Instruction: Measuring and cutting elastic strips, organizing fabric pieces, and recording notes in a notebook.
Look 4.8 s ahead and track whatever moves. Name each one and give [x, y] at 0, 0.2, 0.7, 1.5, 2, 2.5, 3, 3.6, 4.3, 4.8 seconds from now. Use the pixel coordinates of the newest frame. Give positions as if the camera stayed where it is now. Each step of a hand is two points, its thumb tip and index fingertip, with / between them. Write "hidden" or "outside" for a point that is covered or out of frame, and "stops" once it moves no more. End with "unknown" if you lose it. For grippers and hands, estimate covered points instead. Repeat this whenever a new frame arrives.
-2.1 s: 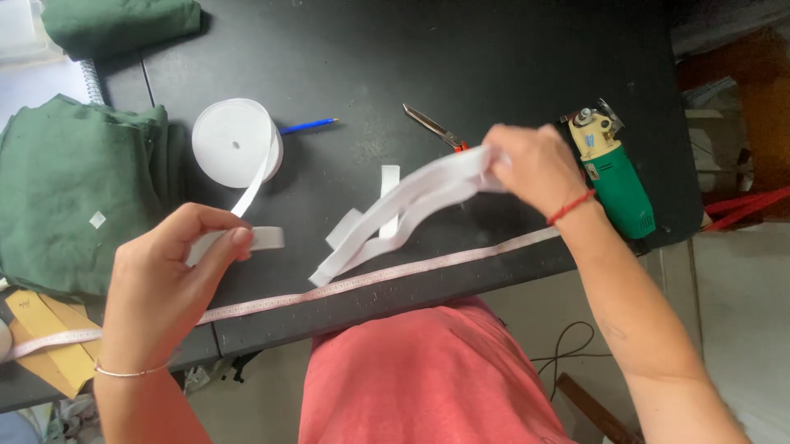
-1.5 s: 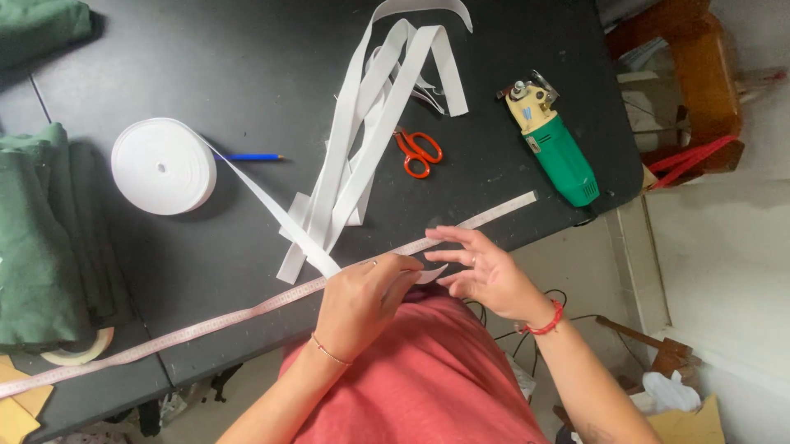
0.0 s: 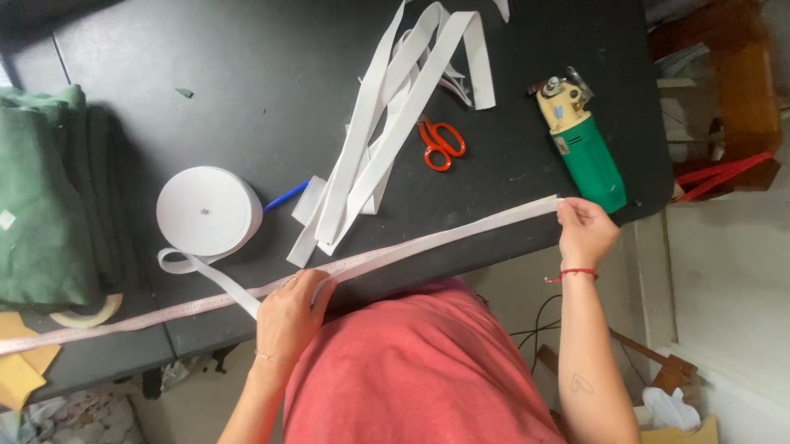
large white elastic roll: [207, 212] [207, 212] [207, 212] [207, 212] [207, 212] [207, 212] [206, 208] [280, 236] [311, 225] [323, 197]
orange-handled scissors: [434, 138] [434, 138] [434, 138] [434, 138] [447, 251] [360, 283] [435, 208] hidden hidden [418, 211]
left hand: [329, 285]/[323, 285] [326, 281]/[317, 282] [303, 288]/[295, 289] [317, 276]/[315, 275] [309, 237]/[313, 237] [314, 249]/[308, 244] [210, 228]/[149, 207] [262, 322]/[211, 185] [160, 297]/[129, 250] [166, 269]/[123, 195]
right hand: [561, 204]/[566, 200] [562, 201]/[564, 196] [558, 202]/[562, 197] [438, 165]/[447, 138] [454, 268]/[462, 282] [359, 318]/[358, 297] [440, 243]/[447, 215] [304, 284]/[292, 193] [251, 261]/[253, 222] [328, 231]/[322, 194]

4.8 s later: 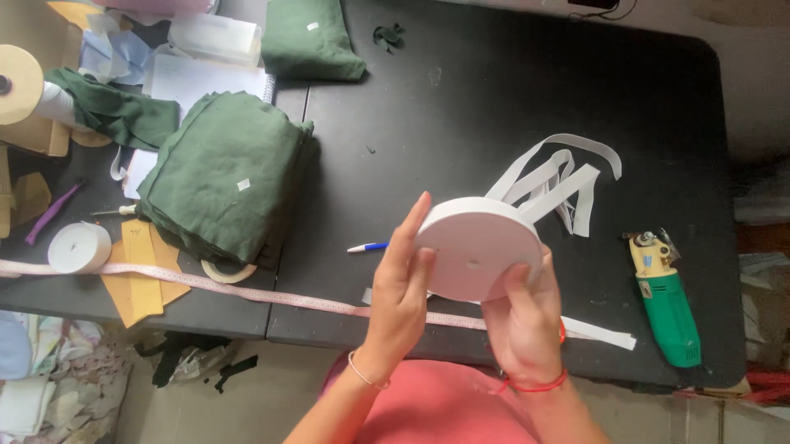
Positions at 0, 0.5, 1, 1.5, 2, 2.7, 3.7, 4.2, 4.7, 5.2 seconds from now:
large white elastic roll: [476, 250] [481, 255] [487, 365] [513, 352] [497, 352] [504, 356] [472, 372] [226, 292] [131, 271] [131, 271]
small dark green fabric scrap: [389, 36] [389, 36] [389, 36] [389, 36] [389, 36] [389, 36] [389, 36] [389, 36] [379, 39] [125, 342]
left hand: [427, 250]/[425, 201] [434, 256]/[441, 214] [489, 346]/[493, 316] [513, 347]/[515, 305] [492, 356]/[501, 321] [501, 356]/[510, 327] [474, 369]/[468, 354] [160, 307]/[138, 297] [74, 287]/[38, 283] [103, 324]/[120, 311]
right hand: [523, 265]/[512, 244] [510, 272]/[516, 253] [533, 344]/[527, 328] [579, 284]/[568, 281] [539, 254]/[538, 258] [525, 307]/[534, 311] [483, 343]/[498, 357] [389, 270]/[391, 239] [380, 45]/[370, 22] [46, 342]/[23, 343]

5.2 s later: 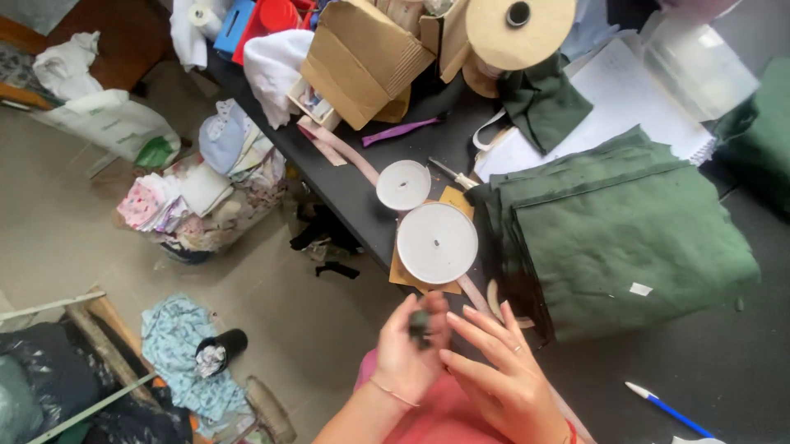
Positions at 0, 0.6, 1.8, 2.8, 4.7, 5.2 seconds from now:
small folded green fabric bundle: [755, 142] [755, 142] outside outside outside outside
folded green fabric bundle: [617, 241] [617, 241] [617, 241] [617, 241] [639, 229] [654, 250]
left hand: [415, 296]/[434, 296] [474, 244]/[474, 216] outside outside [623, 216]/[612, 202] [729, 333]/[721, 324]
right hand: [456, 368]/[443, 357] outside outside outside unknown

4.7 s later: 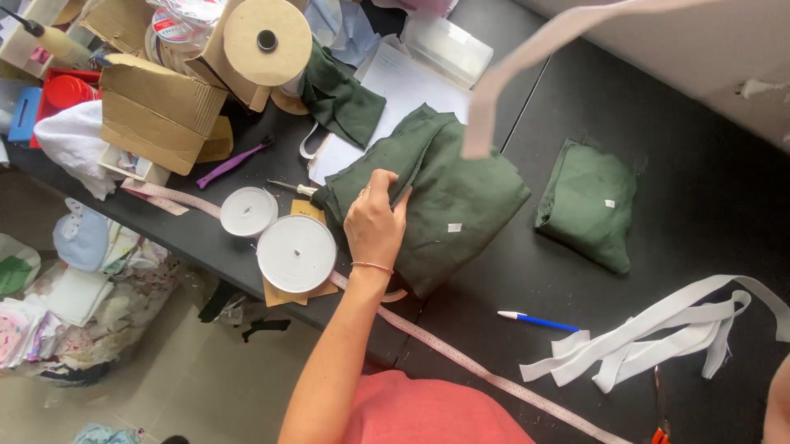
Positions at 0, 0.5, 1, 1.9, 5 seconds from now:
folded green fabric bundle: [432, 197] [437, 210] [487, 272] [436, 191] [599, 165]
left hand: [409, 192]/[394, 184] [485, 254]/[476, 249] [556, 360]/[551, 350] [455, 245]/[464, 199] [512, 330]/[507, 326]

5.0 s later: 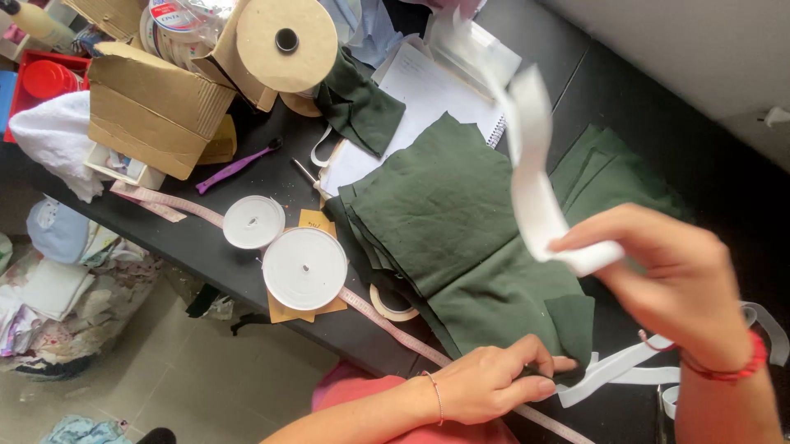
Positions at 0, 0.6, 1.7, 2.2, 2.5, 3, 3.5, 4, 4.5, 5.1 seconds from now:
white elastic strip: hidden hidden hidden [692, 357] [714, 351] outside [528, 285] hidden hidden hidden
folded green fabric bundle: [469, 253] [451, 197] [647, 210] [637, 207] [637, 207] [637, 207] [637, 207] [637, 207] [637, 207] hidden
folded green fabric bundle: hidden hidden [489, 216] [489, 216] [454, 206] [484, 226] [501, 233] [461, 206] [482, 190] [650, 221]
left hand: [546, 382]/[537, 374] [503, 256]/[495, 207] [628, 261]/[689, 254] [474, 241]/[486, 225] [409, 204]/[384, 189] [571, 289]/[558, 272] [620, 355]/[629, 356] [528, 279]/[520, 224] [514, 205]/[518, 162] [634, 277]/[693, 270]
right hand: [602, 249]/[580, 241] [619, 279]/[607, 266] [727, 376]/[733, 365] [761, 360]/[770, 362] unknown

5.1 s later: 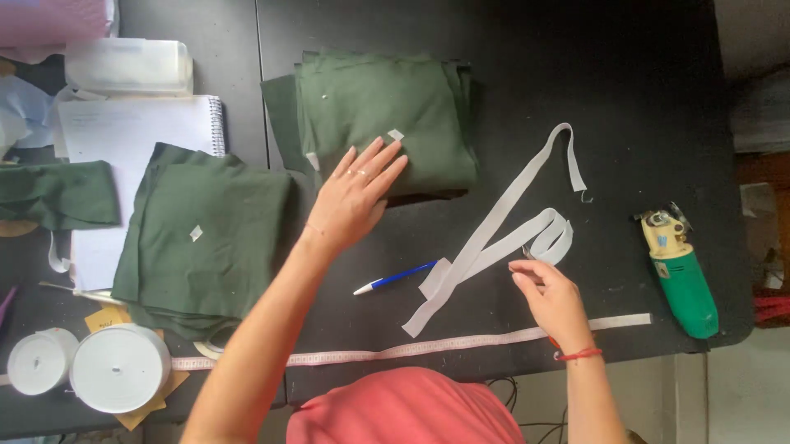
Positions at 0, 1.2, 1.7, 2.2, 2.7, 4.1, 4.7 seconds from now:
white elastic strip: [500, 212] [54, 97] outside outside hidden hidden hidden
white elastic strip: [512, 243] [512, 243] [512, 243] [512, 243] [512, 243] [312, 126] outside
folded green fabric bundle: [204, 237] [133, 250] [163, 232] [186, 235] [148, 84] [148, 181] [148, 181]
left hand: [375, 195]/[403, 159] [179, 266]/[173, 279] [168, 269]/[157, 279] [229, 247]/[214, 209] [134, 88]/[119, 20] [179, 249]/[142, 250] [178, 246]/[141, 253]
right hand: [518, 278]/[510, 268] [216, 163]/[219, 137] [292, 206]/[283, 197] [434, 255]/[429, 244] [553, 274]/[549, 265] [346, 46]/[321, 4] outside

